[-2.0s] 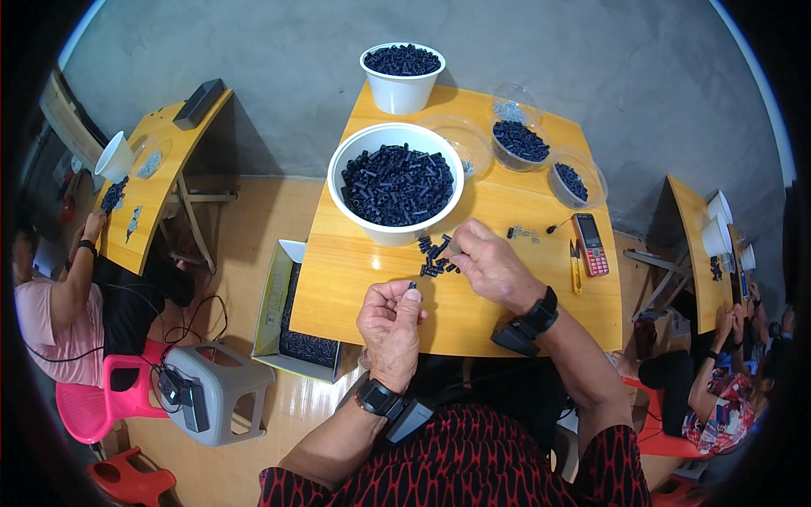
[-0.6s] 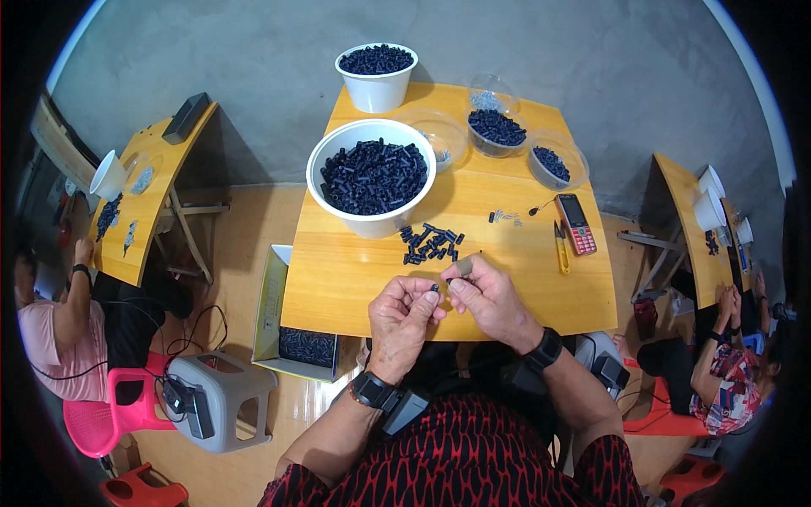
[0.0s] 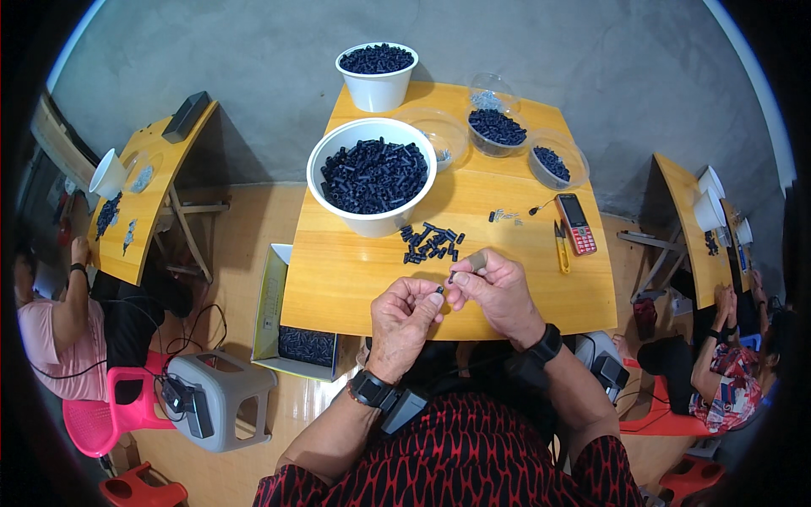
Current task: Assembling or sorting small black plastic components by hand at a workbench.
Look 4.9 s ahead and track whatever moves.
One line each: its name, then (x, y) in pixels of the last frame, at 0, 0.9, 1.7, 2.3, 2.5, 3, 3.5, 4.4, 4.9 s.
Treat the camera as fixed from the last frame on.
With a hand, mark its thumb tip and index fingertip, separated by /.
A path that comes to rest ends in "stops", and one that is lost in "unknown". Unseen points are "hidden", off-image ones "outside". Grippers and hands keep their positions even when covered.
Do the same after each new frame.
small black plastic sleeve: (440, 290) (440, 293) (450, 304) (453, 305) (442, 299) (415, 284) hidden hidden hidden
small black plastic insert: (451, 276) (444, 285) (453, 300) (454, 303) (443, 297) (413, 282) hidden hidden hidden
small black plastic sleeve: hidden hidden hidden hidden hidden hidden (459, 258) (438, 292) (460, 287)
left hand: (440, 295)/(435, 291) (439, 296)/(441, 295) (446, 309)/(448, 306) (449, 309)/(453, 312) (450, 312)/(453, 314) (417, 293)/(415, 295) (253, 302)/(249, 304) (420, 301)/(418, 286) (460, 293)/(455, 286)
right hand: (459, 277)/(456, 272) (451, 287)/(451, 286) (459, 320)/(461, 305) (454, 325)/(458, 303) (456, 328)/(460, 312) (471, 279)/(479, 275) (461, 261)/(471, 257) (446, 297)/(451, 291) (527, 228)/(530, 224)

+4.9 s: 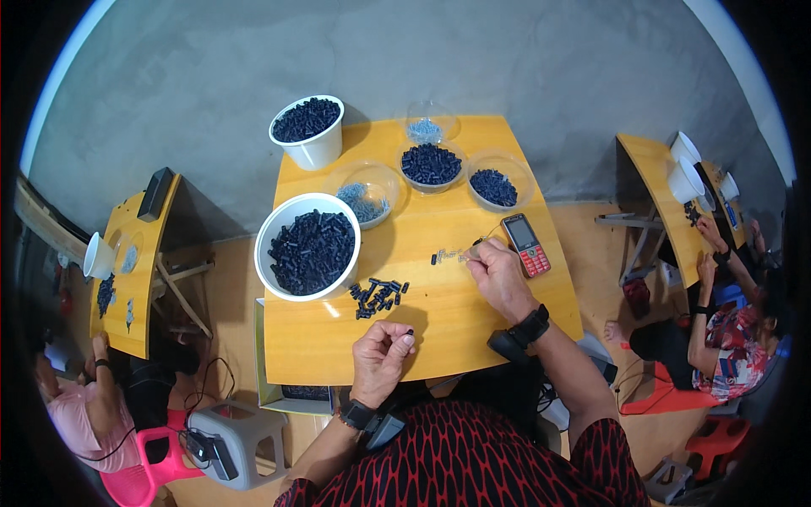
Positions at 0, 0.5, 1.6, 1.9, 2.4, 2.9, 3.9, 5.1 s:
small black plastic sleeve: (411, 332) (410, 335) (409, 333) (410, 335) (380, 335) (351, 334) (394, 331) (395, 334)
small black plastic insert: hidden hidden hidden hidden hidden hidden (409, 319) (397, 330)
left hand: (411, 338)/(407, 332) (412, 340)/(408, 334) (411, 338)/(407, 333) (410, 339)/(407, 332) (411, 337)/(409, 334) (353, 337)/(346, 334) (396, 336)/(391, 332) (395, 337)/(393, 335)
right hand: (473, 262)/(475, 257) (470, 264)/(474, 260) (418, 330)/(416, 328) (417, 333)/(417, 331) (421, 336)/(417, 334) (382, 308)/(380, 306) (415, 320)/(407, 317) (403, 321)/(404, 326)

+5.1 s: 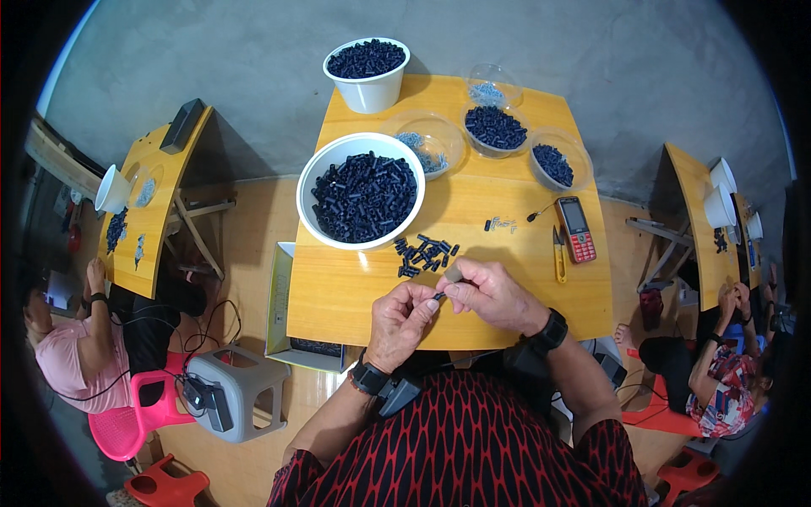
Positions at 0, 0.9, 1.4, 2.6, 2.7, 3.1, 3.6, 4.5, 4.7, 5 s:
small black plastic sleeve: hidden hidden hidden hidden hidden hidden hidden (406, 317) (405, 321) (426, 315)
left hand: (436, 302)/(434, 299) (434, 297)/(429, 298) (427, 290)/(426, 289) (434, 311)/(435, 312) (434, 311)/(436, 312) (259, 302)/(258, 308) (281, 326)/(282, 328) (408, 322)/(405, 318) (404, 324)/(402, 321) (419, 317)/(419, 316)
right hand: (451, 286)/(449, 291) (442, 290)/(440, 286) (441, 300)/(440, 280) (438, 326)/(445, 317) (438, 324)/(444, 314) (468, 270)/(470, 263) (425, 278)/(425, 269) (425, 322)/(427, 319) (441, 313)/(439, 305) (522, 232)/(525, 229)

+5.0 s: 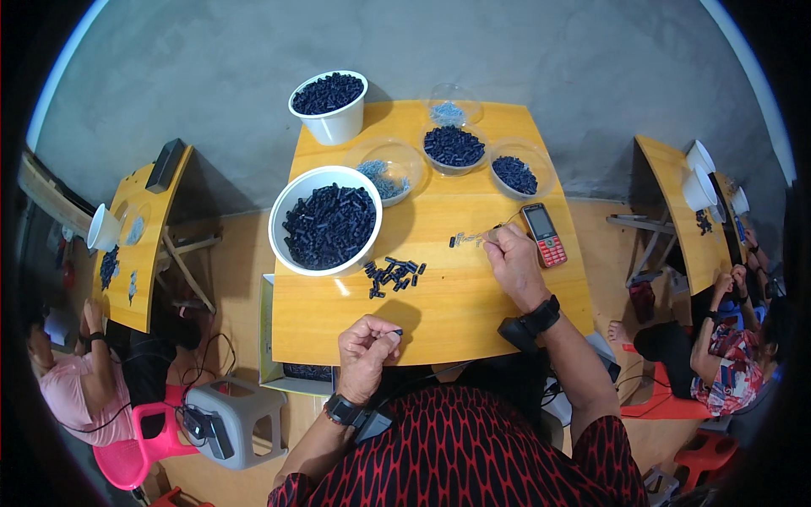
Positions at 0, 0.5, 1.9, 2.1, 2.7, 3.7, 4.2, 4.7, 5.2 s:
small black plastic sleeve: (399, 332) (399, 322) (400, 324) (399, 324) (396, 320) (407, 323) (378, 320) (349, 316) (347, 316)
left hand: (393, 335)/(393, 333) (394, 325)/(395, 323) (399, 326)/(395, 318) (398, 325)/(395, 318) (400, 323)/(393, 318) (409, 327)/(406, 325) (406, 326)/(404, 323) (355, 322)/(349, 321) (349, 320)/(344, 319)
right hand: (488, 244)/(491, 241) (482, 250)/(489, 251) (411, 321)/(408, 318) (410, 328)/(408, 325) (416, 314)/(415, 308) (418, 328)/(417, 318) (419, 328)/(416, 326) (384, 300)/(378, 291) (385, 297)/(390, 292)

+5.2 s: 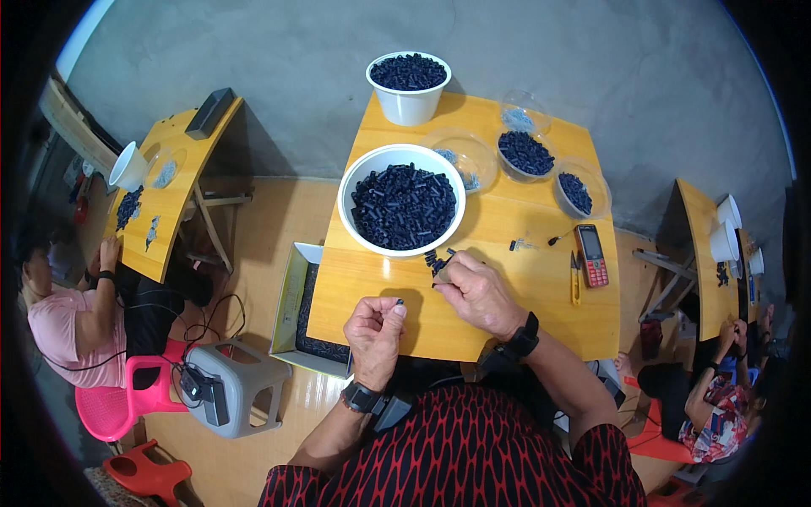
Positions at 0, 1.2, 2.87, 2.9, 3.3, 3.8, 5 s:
small black plastic sleeve: (400, 302) (458, 315) hidden hidden (409, 307) hidden hidden
small black plastic insert: hidden (465, 311) hidden hidden (409, 304) hidden hidden
small black plastic sleeve: (512, 245) (512, 245) (512, 245) (512, 245) (512, 245) (513, 245) (470, 314)
left hand: (402, 306)/(396, 304) (457, 319)/(456, 315) (458, 323)/(459, 327) (458, 323)/(459, 327) (409, 311)/(408, 314) (280, 320)/(282, 324) (469, 317)/(467, 316)
right hand: (442, 289)/(449, 285) (474, 310)/(473, 307) (459, 342)/(468, 331) (459, 343)/(468, 332) (500, 294)/(506, 291) (514, 251)/(516, 243) (501, 308)/(506, 301)

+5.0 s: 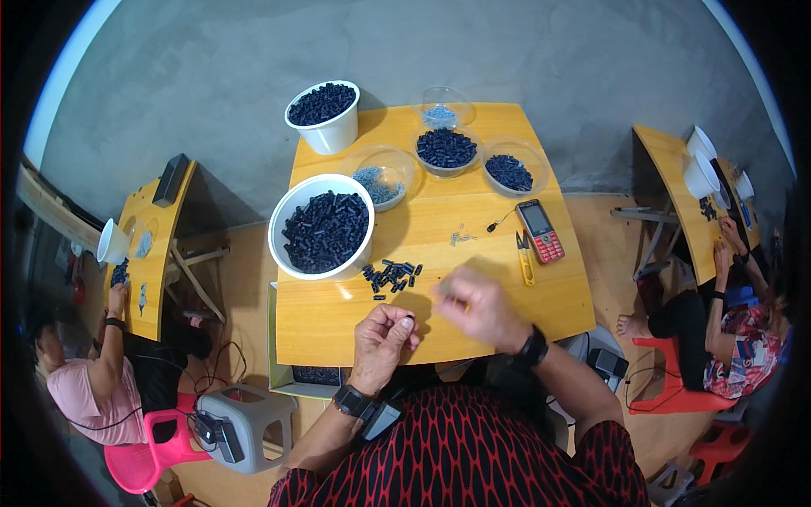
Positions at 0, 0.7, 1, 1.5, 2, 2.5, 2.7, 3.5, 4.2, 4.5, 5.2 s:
small black plastic sleeve: (411, 318) (402, 314) (402, 312) (403, 314) (403, 316) (400, 314) (402, 317) (384, 307) stops
left hand: (413, 321)/(413, 320) (403, 318)/(403, 315) (405, 318)/(404, 313) (405, 319)/(405, 315) (405, 319)/(404, 319) (404, 317)/(403, 318) (406, 320)/(406, 319) (387, 315)/(381, 305) stops
right hand: (440, 306)/(445, 298) (482, 247)/(484, 246) (427, 301)/(424, 298) (416, 309)/(414, 307) (414, 313)/(414, 313) (411, 316)/(411, 315) (414, 317)/(420, 316) (416, 269)/(401, 267) (400, 272)/(386, 269) (387, 262)/(382, 258) (382, 269)/(382, 268)

